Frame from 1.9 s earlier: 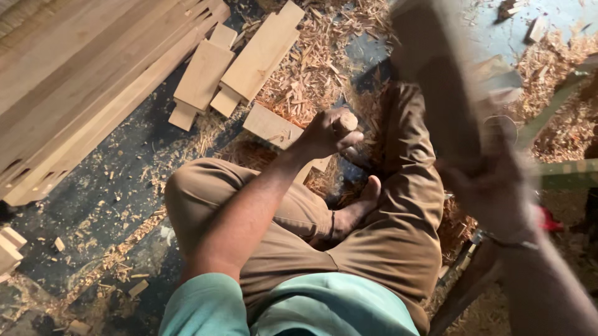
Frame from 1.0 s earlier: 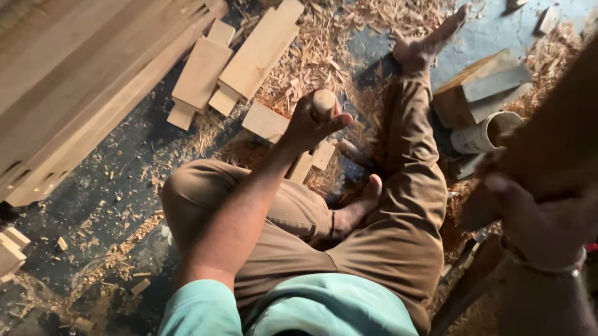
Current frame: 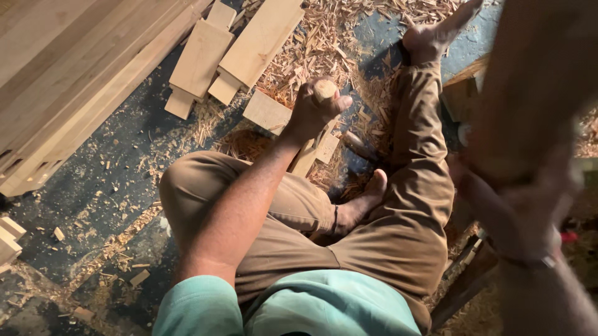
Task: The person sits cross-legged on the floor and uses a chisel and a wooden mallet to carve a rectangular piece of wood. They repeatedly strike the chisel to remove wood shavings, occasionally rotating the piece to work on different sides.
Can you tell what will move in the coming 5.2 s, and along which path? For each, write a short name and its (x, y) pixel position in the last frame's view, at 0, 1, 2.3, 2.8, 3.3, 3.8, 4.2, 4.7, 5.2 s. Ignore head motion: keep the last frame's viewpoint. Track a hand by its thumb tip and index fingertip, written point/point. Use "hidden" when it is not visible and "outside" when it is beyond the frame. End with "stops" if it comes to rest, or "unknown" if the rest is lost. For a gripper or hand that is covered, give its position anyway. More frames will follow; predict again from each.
wooden-handled chisel: (323, 94) (339, 114) (340, 125) (346, 127) (348, 126) (350, 124) (345, 124) (335, 120) (312, 120)
wooden mallet: (528, 98) (551, 101) (566, 116) (473, 97) (375, 130) (550, 134) (565, 140) (392, 140) (379, 158)
left hand: (350, 100)/(335, 102) (359, 122)/(341, 125) (359, 135)/(346, 134) (363, 131)/(347, 130) (358, 139)/(360, 118) (364, 141)/(351, 133) (360, 139)/(345, 132) (357, 129)/(348, 128) (343, 130)/(327, 131)
right hand: (459, 169)/(526, 115) (480, 168)/(491, 107) (461, 179)/(470, 170) (476, 181)/(507, 125) (404, 179)/(421, 136) (439, 190)/(477, 129) (490, 176)/(511, 160) (386, 183)/(400, 151) (380, 183)/(375, 173)

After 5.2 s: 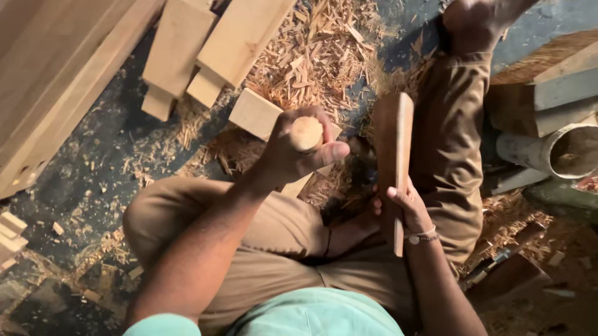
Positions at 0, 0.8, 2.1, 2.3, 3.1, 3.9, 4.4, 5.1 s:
wooden-handled chisel: (306, 135) (366, 132) (351, 131) (354, 128) (352, 129) (347, 132) (349, 124) (324, 138)
wooden mallet: (393, 159) (554, 143) outside (540, 146) (454, 104) outside outside (391, 136)
left hand: (342, 152)/(324, 148) (388, 150)/(372, 137) (367, 147)/(352, 137) (368, 144)/(350, 134) (365, 146)/(349, 136) (359, 151)/(355, 137) (361, 142)/(353, 132) (347, 151)/(337, 140)
right hand: (390, 191)/(388, 173) (450, 218)/(470, 201) (480, 223)/(487, 212) (453, 205)/(452, 198) (454, 211)/(486, 165) (549, 264)/outside (456, 224)/(534, 176) (375, 162)/(379, 151)

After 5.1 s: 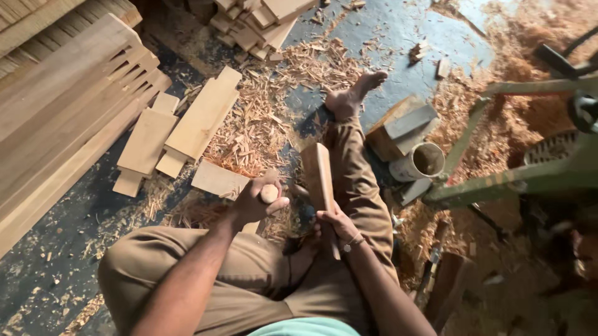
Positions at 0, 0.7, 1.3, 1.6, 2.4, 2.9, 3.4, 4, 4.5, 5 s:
wooden-handled chisel: (269, 194) (234, 223) (238, 230) (239, 226) (238, 224) (251, 201) (281, 164) (234, 168) (252, 224) (261, 236)
wooden mallet: (320, 187) (323, 201) (324, 204) (323, 204) (322, 203) (299, 142) (425, 144) (379, 171) (318, 198) (316, 207)
left hand: (289, 201)/(280, 194) (261, 228)/(247, 213) (257, 232)/(251, 223) (258, 227)/(251, 218) (258, 224)/(251, 215) (268, 206)/(262, 191) (289, 173)/(285, 164) (259, 173)/(251, 160) (261, 233)/(259, 225) (271, 240)/(271, 233)
right hand: (315, 209)/(316, 202) (324, 228)/(323, 216) (325, 232)/(325, 219) (324, 231)/(324, 219) (322, 231)/(323, 218) (334, 217)/(348, 178) (359, 204)/(358, 186) (351, 235)/(351, 215) (310, 224)/(310, 228) (306, 237)/(307, 239)

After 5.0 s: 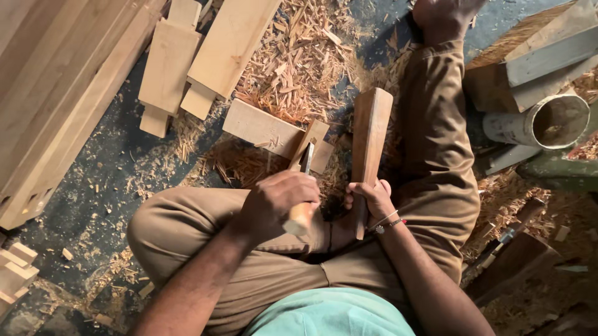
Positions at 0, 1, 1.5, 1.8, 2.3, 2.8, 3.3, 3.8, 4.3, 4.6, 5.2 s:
wooden-handled chisel: (302, 198) (351, 115) (375, 74) (372, 71) (374, 68) (375, 70) (341, 107) (309, 142) (314, 121) (317, 109) (320, 109)
wooden mallet: (370, 151) (406, 137) (499, 164) (493, 162) (508, 166) (506, 171) (396, 140) (336, 136) (316, 150) (428, 119) outside
right hand: (352, 185)/(353, 186) (381, 190)/(381, 178) (445, 229)/(450, 212) (440, 231)/(448, 212) (445, 242)/(453, 224) (445, 245)/(456, 228) (432, 207)/(472, 169) (399, 193)/(394, 150) (386, 186)/(359, 157) (419, 210)/(456, 207) (496, 227)/outside

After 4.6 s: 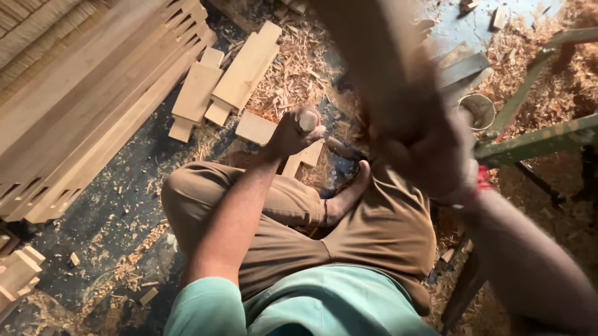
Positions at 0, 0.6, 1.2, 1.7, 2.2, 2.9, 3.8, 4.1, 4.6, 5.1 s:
wooden-handled chisel: (306, 121) (309, 122) (314, 119) (320, 109) (322, 120) (317, 139) (272, 147) (271, 148) (261, 144) (296, 119)
wooden mallet: (374, 61) (504, 60) (523, 88) (537, 93) (369, 72) (373, 101) (357, 158) (357, 162) (355, 160) (441, 63)
left hand: (325, 130)/(317, 125) (327, 129)/(319, 124) (334, 125)/(325, 120) (339, 118)/(328, 113) (340, 122)/(333, 116) (339, 135)/(327, 132) (293, 145)/(281, 144) (291, 146)/(279, 145) (263, 135)/(256, 138) (317, 117)/(307, 127)
right hand: (386, 141)/(399, 102) (429, 122)/(473, 63) (441, 120)/(501, 56) (477, 116)/(583, 33) (395, 145)/(412, 92) (380, 166)/(399, 120) (349, 191)/(353, 184) (349, 195)/(353, 188) (349, 192)/(353, 185) (402, 124)/(415, 70)

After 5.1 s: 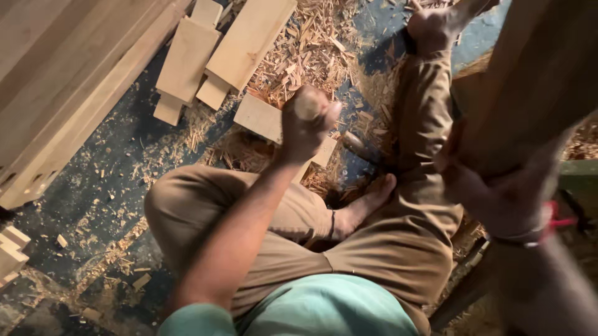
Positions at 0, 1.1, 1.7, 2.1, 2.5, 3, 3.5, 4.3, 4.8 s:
wooden-handled chisel: (309, 106) (313, 119) (330, 112) (341, 103) (344, 103) (359, 146) (331, 106) (341, 184) (349, 170)
wooden mallet: (528, 93) (326, 101) (359, 76) (446, 82) (431, 91) (416, 100) (407, 166) (396, 179) (466, 165)
left hand: (334, 107)/(321, 117) (338, 118)/(322, 105) (355, 120)/(346, 106) (363, 113)/(358, 104) (370, 122)/(356, 116) (372, 145)/(359, 138) (358, 122)/(349, 118) (354, 200)/(358, 198) (362, 186)/(367, 179)
right hand: (445, 159)/(485, 95) (404, 165)/(397, 97) (429, 149)/(439, 98) (453, 167)/(466, 120) (530, 226)/(558, 179) (424, 174)/(430, 146) (391, 205)/(392, 202) (384, 220)/(385, 213) (401, 234)/(419, 215)

